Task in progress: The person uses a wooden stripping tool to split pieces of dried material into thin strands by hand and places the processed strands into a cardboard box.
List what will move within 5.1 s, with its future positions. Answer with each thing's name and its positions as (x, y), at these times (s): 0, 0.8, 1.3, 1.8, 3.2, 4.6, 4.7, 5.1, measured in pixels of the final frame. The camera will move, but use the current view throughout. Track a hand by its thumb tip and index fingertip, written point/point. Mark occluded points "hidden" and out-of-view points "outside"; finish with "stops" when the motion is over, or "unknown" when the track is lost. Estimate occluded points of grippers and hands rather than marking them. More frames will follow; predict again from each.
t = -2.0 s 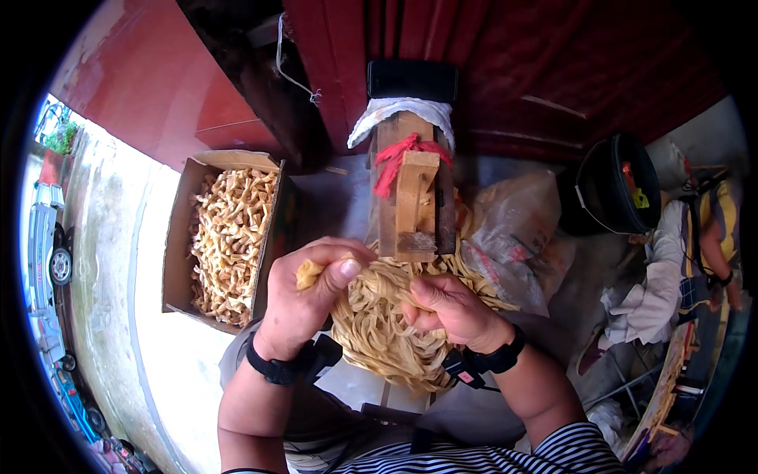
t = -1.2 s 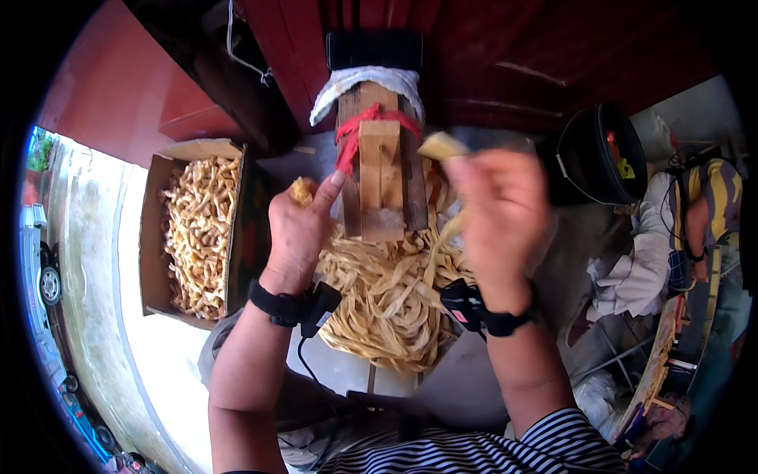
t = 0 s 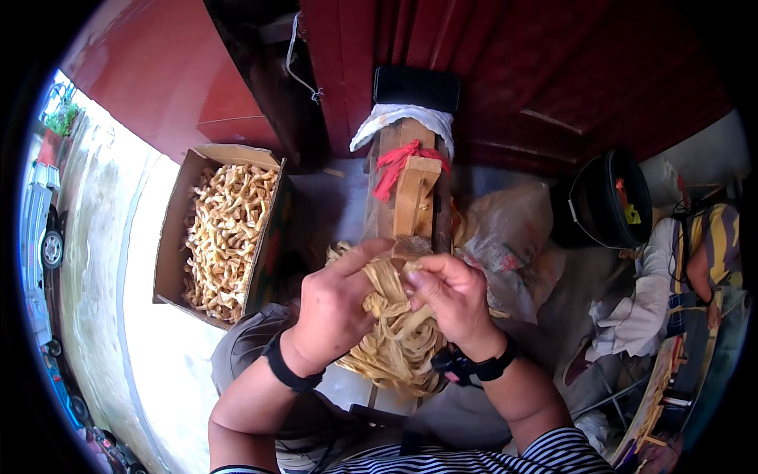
long pale yellow dried strip: (388, 282) (395, 286) (419, 223) (437, 342) (397, 284) (402, 304) (396, 303) (392, 311)
small bunch of knotted yellow strip pieces: hidden (345, 273) (363, 223) hidden (345, 265) hidden hidden hidden
left hand: (394, 296)/(392, 272) (390, 286)/(380, 278) (383, 220)/(383, 215) (447, 361)/(437, 368) (387, 274)/(382, 270) (400, 310)/(414, 285) (398, 304)/(413, 283) (378, 307)/(390, 292)
right hand: (416, 274)/(404, 272) (407, 286)/(406, 306) (431, 222)/(442, 223) (431, 278)/(438, 281) (409, 282)/(407, 291) (408, 296)/(405, 301) (414, 280)/(406, 286) (396, 294)/(404, 295)

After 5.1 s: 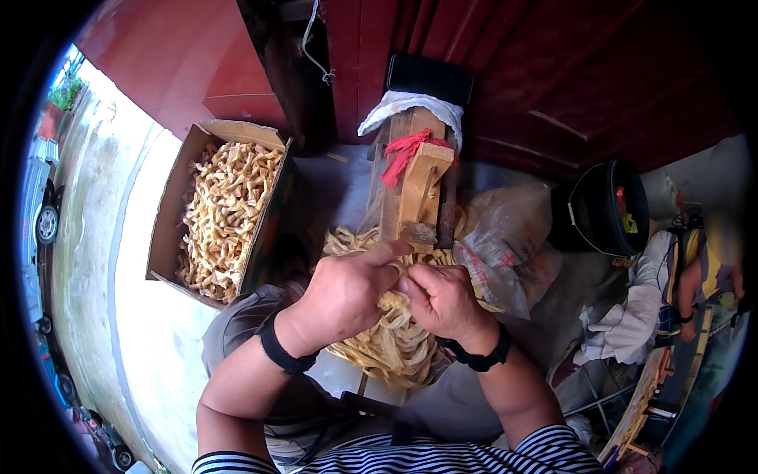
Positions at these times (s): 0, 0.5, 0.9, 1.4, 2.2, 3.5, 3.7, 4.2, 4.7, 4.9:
long pale yellow dried strip: (393, 296) (383, 259) (412, 244) (490, 182) hidden hidden hidden hidden hidden hidden
small bunch of knotted yellow strip pieces: hidden (329, 245) (352, 230) (333, 192) hidden hidden hidden hidden hidden hidden
long pale yellow dried strip: hidden hidden hidden hidden hidden (582, 367) (577, 375) (462, 397) (466, 316) (474, 342)
left hand: (379, 292)/(392, 278) (379, 260)/(377, 250) (386, 240)/(383, 235) (363, 192)/(361, 194) (199, 221)/(180, 221) (454, 332)/(466, 315) (448, 274)/(462, 265) outside (454, 337)/(498, 317) (439, 299)/(479, 267)
right hand: (400, 279)/(407, 281) (411, 269)/(400, 295) (433, 243)/(429, 243) (495, 194)/(495, 187) (408, 279)/(401, 276) (706, 345)/(701, 355) (704, 398)/(691, 419) (502, 367)/(412, 382) (468, 309)/(426, 300) (486, 309)/(461, 324)

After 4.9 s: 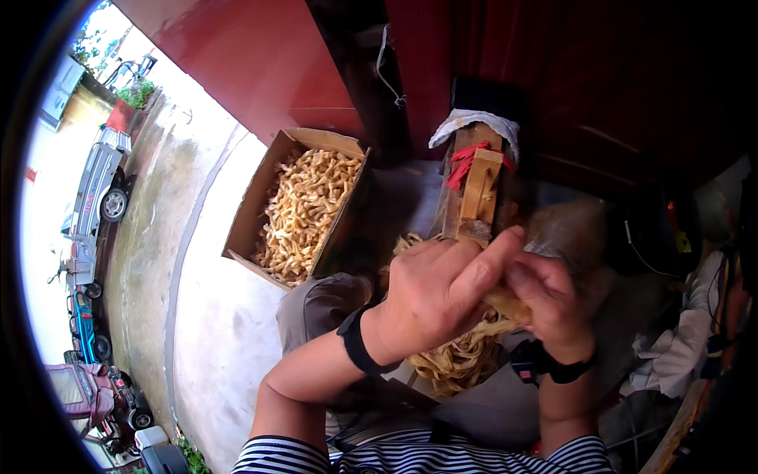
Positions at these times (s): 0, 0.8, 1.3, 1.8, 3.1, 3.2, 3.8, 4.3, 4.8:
long pale yellow dried strip: (507, 303) (477, 246) (470, 249) (454, 257) (451, 258) (443, 251) (469, 234) (479, 219) (422, 267)
left hand: (480, 265)/(508, 228) (474, 220)/(490, 192) (447, 227)/(457, 210) (458, 242)/(471, 256) (440, 257)/(445, 252) (430, 236)/(435, 230) (450, 223)/(446, 223) (447, 202)/(447, 207) (448, 292)/(447, 271)
right hand: (518, 272)/(498, 291) (473, 262)/(464, 250) (483, 248)/(474, 235) (476, 249)/(481, 244) (456, 249)/(447, 264) (465, 246)/(445, 264) (485, 226)/(486, 240) (482, 218)/(492, 217) (450, 248)/(459, 260)

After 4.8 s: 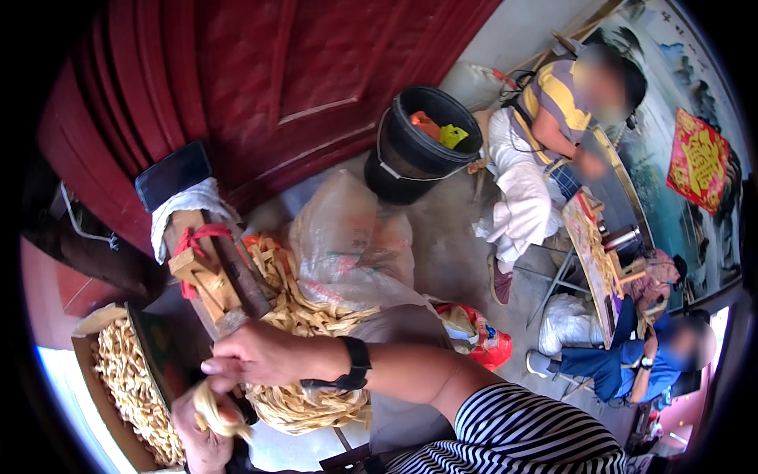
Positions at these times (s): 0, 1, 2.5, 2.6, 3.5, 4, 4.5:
long pale yellow dried strip: (213, 411) (207, 387) (240, 388) (241, 385) (211, 390) (222, 362) (233, 300)
small bunch of knotted yellow strip pieces: (177, 357) (155, 414) hidden hidden (153, 416) (183, 385) (172, 336)
left hand: (245, 414)/(233, 391) (177, 386)/(179, 378) (256, 406)/(250, 384) (251, 397)/(238, 374) (171, 391)/(178, 387) (206, 369)/(203, 367) (185, 315)/(190, 330)
right hand: (215, 375)/(232, 375) (220, 363)/(238, 395) (241, 366)/(241, 370) (241, 374)/(239, 380) (228, 372)/(251, 389) (229, 356)/(244, 358) (236, 296)/(246, 286)

